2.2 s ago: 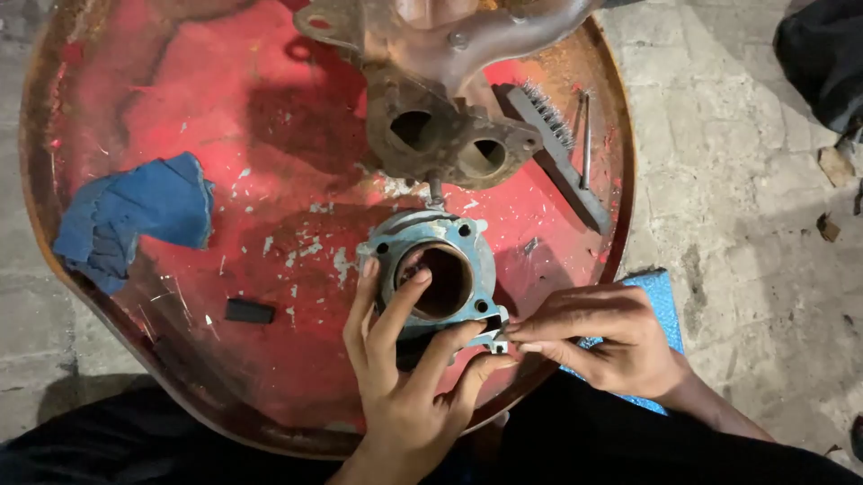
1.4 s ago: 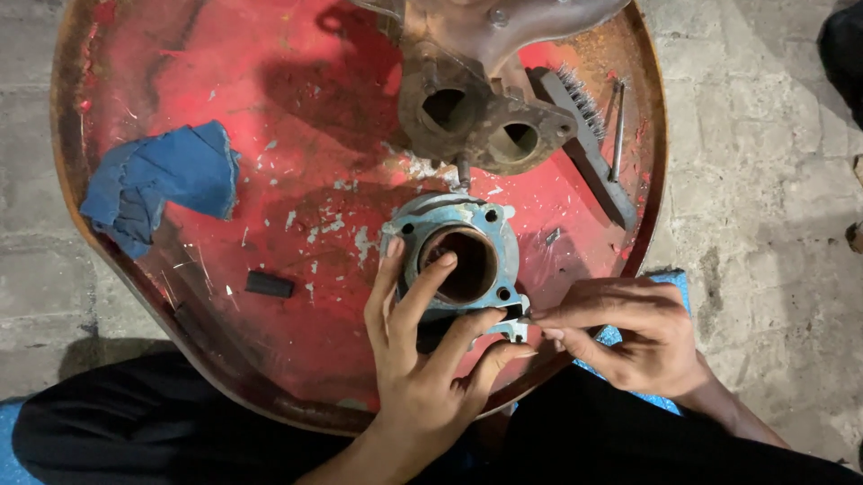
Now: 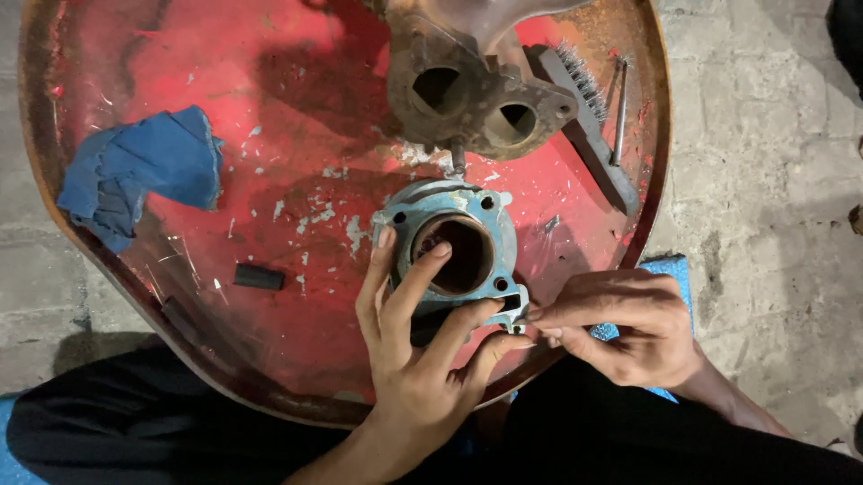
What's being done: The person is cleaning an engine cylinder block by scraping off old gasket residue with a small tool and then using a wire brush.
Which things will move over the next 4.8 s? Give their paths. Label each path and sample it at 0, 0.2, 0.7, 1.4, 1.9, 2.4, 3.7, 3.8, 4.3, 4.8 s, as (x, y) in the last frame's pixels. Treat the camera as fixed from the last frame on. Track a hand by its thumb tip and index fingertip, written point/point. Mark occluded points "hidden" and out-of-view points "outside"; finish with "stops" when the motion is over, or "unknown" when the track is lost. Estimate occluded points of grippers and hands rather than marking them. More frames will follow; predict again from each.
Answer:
small flat metal scraper blade: (525, 321) (525, 317) (534, 333) (570, 300) (565, 294) (552, 300) (543, 290) (537, 293) stops
left hand: (524, 333)/(497, 303) (526, 333)/(497, 302) (512, 324)/(499, 302) (515, 321)/(499, 301) (526, 314)/(507, 300) (522, 313)/(509, 300) (534, 319)/(517, 288) (530, 313)/(517, 290) stops
right hand: (550, 330)/(543, 322) (549, 327)/(544, 318) (559, 342)/(550, 332) (589, 313)/(593, 297) (575, 303)/(580, 292) (572, 314)/(577, 295) (557, 301)/(558, 288) (554, 306)/(553, 290) stops

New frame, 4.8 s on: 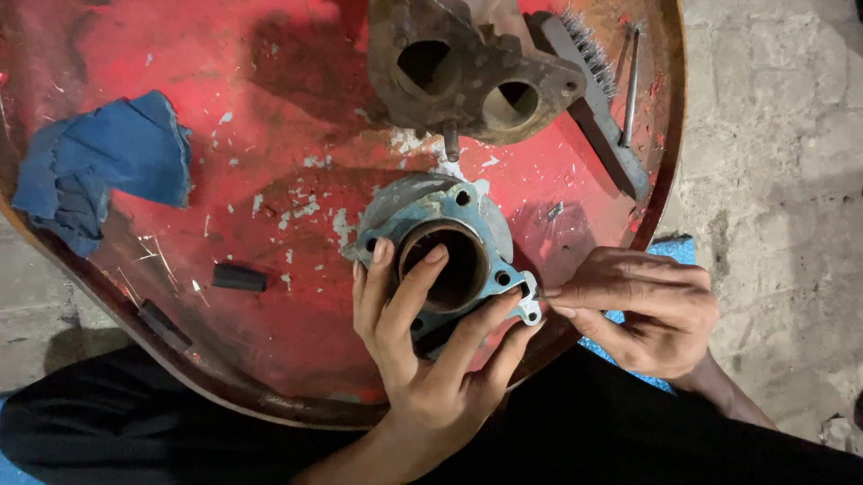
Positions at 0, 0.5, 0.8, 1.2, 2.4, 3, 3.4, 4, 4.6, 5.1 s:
grey engine cylinder block with blue gasket residue: (440, 263) (439, 263) (439, 263) (440, 262) (439, 261) (438, 262) (442, 264) (452, 269) (446, 296) (445, 285)
small flat metal scraper blade: (541, 299) (540, 300) (537, 300) (537, 295) (541, 295) (545, 305) (575, 249) (587, 255) (572, 235) (558, 248)
left hand: (530, 315)/(516, 297) (529, 315)/(516, 298) (531, 315)/(516, 298) (530, 315)/(517, 298) (527, 315)/(515, 296) (530, 317)/(517, 297) (535, 319)/(527, 299) (497, 366)/(502, 262) (548, 345)/(446, 269) (535, 355)/(533, 294)
right hand: (557, 307)/(555, 294) (556, 309)/(556, 297) (557, 309)/(556, 296) (553, 302)/(554, 293) (561, 303)/(560, 292) (558, 308)/(556, 297) (586, 266)/(598, 246) (601, 266)/(600, 252) (585, 253)/(592, 240) (571, 257)/(578, 243)

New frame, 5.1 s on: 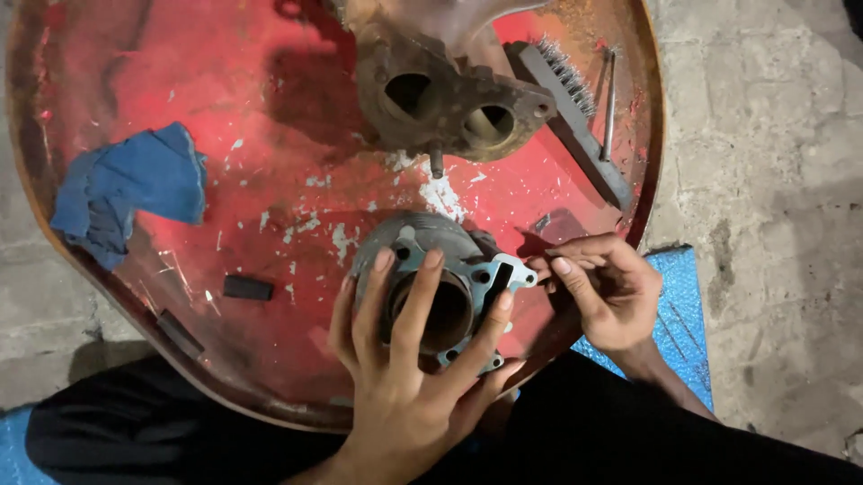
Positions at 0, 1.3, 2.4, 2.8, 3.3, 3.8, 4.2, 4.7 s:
small flat metal scraper blade: (546, 257) (519, 308) (511, 319) (529, 290) (535, 285) (534, 283) stops
left hand: (516, 355)/(509, 297) (515, 347)/(500, 296) (515, 349)/(502, 297) (517, 350)/(500, 298) (516, 350)/(511, 330) (525, 339)/(499, 296) (515, 347)/(501, 302) (513, 348)/(499, 302)
right hand: (558, 266)/(564, 253) (531, 327)/(540, 319) (522, 334)/(530, 328) (546, 307)/(550, 289) (544, 305)/(559, 299) (540, 306)/(557, 299) (539, 306)/(551, 306) (528, 306)/(544, 305)

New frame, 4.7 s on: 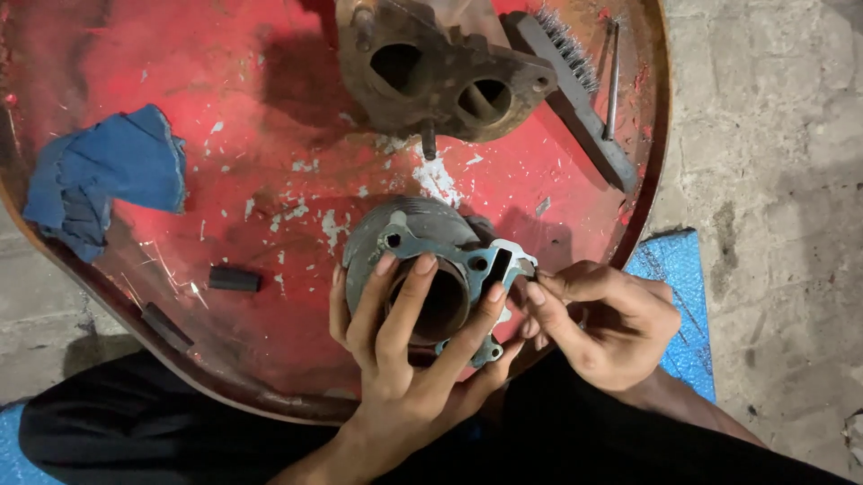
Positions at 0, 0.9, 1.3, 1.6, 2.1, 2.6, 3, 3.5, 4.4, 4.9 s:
grey engine cylinder block with blue gasket residue: (425, 278) (431, 283) (438, 283) (443, 290) (445, 287) stops
small flat metal scraper blade: (529, 272) (537, 272) (542, 273) (555, 262) (543, 266) (539, 266) (543, 261) (539, 264) (539, 268) (537, 274)
left hand: (514, 339)/(499, 292) (532, 357)/(524, 366) (510, 359)/(396, 279) (535, 358)/(424, 282) (537, 354)/(425, 283) (530, 341)/(432, 281) stops
right hand: (529, 295)/(545, 294) (545, 299)/(563, 291) (550, 295)/(562, 282) (562, 284)/(581, 275) (549, 286)/(559, 284) (542, 286)/(560, 280) (551, 279)/(570, 271) (543, 284)/(558, 280) (547, 290)/(559, 279) (546, 293)/(559, 286)

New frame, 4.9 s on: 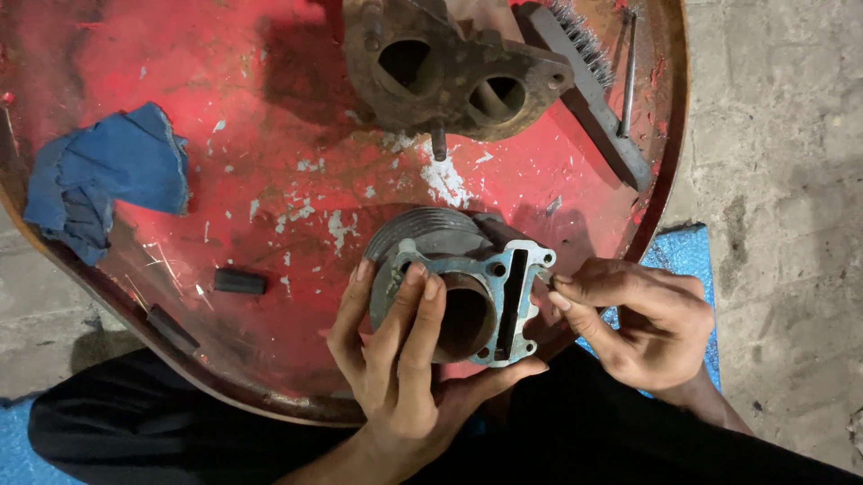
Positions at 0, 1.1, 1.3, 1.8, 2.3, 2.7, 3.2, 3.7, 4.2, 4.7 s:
grey engine cylinder block with blue gasket residue: (449, 288) (448, 286) (449, 288) (449, 287) (447, 285) (447, 284) (447, 285) (446, 288) (482, 291) (498, 302)
small flat metal scraper blade: (546, 280) (537, 294) (537, 293) (530, 286) (528, 298) (527, 304) (543, 313) (581, 270) (562, 259) (565, 257)
left hand: (541, 357)/(436, 291) (539, 358)/(436, 286) (538, 357)/(437, 289) (540, 357)/(436, 289) (539, 353)/(435, 287) (537, 351)/(432, 285) (539, 356)/(434, 286) (545, 365)/(494, 326) (572, 423)/(569, 253) (598, 371)/(505, 214)
right hand: (555, 300)/(569, 293) (555, 314)/(556, 300) (553, 315)/(556, 301) (548, 306)/(554, 298) (544, 318)/(546, 305) (549, 322)/(547, 311) (557, 323)/(567, 312) (594, 284)/(604, 267) (574, 278)/(590, 259) (578, 278)/(593, 255)

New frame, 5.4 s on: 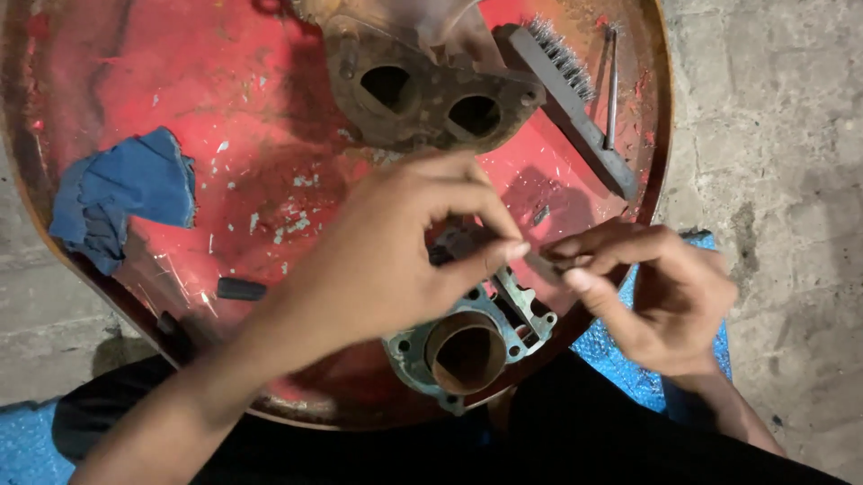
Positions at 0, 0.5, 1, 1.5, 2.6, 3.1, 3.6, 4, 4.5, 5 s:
grey engine cylinder block with blue gasket residue: (465, 318) (456, 316) (454, 319) (453, 319) (455, 317) (453, 316) (453, 318) (452, 324) (479, 359) (465, 369)
small flat metal scraper blade: (545, 268) (522, 259) (530, 268) (525, 272) (520, 271) (513, 268) (511, 275) (519, 267) (564, 278) (611, 327)
left hand: (515, 257)/(503, 255) (492, 260)/(508, 224) (477, 304)/(514, 255) (479, 300)/(511, 260) (480, 302)/(510, 240) (472, 305)/(504, 229) (474, 308)/(507, 232) (477, 311)/(507, 228) (515, 445)/(451, 321) (435, 424)/(461, 328)
right hand: (573, 276)/(597, 275) (537, 277)/(540, 256) (544, 280)/(546, 267) (538, 284)/(540, 271) (537, 283)/(539, 269) (536, 279)/(534, 266) (536, 287)/(530, 270) (535, 278)/(540, 259) (581, 294)/(582, 279) (630, 350)/(637, 335)

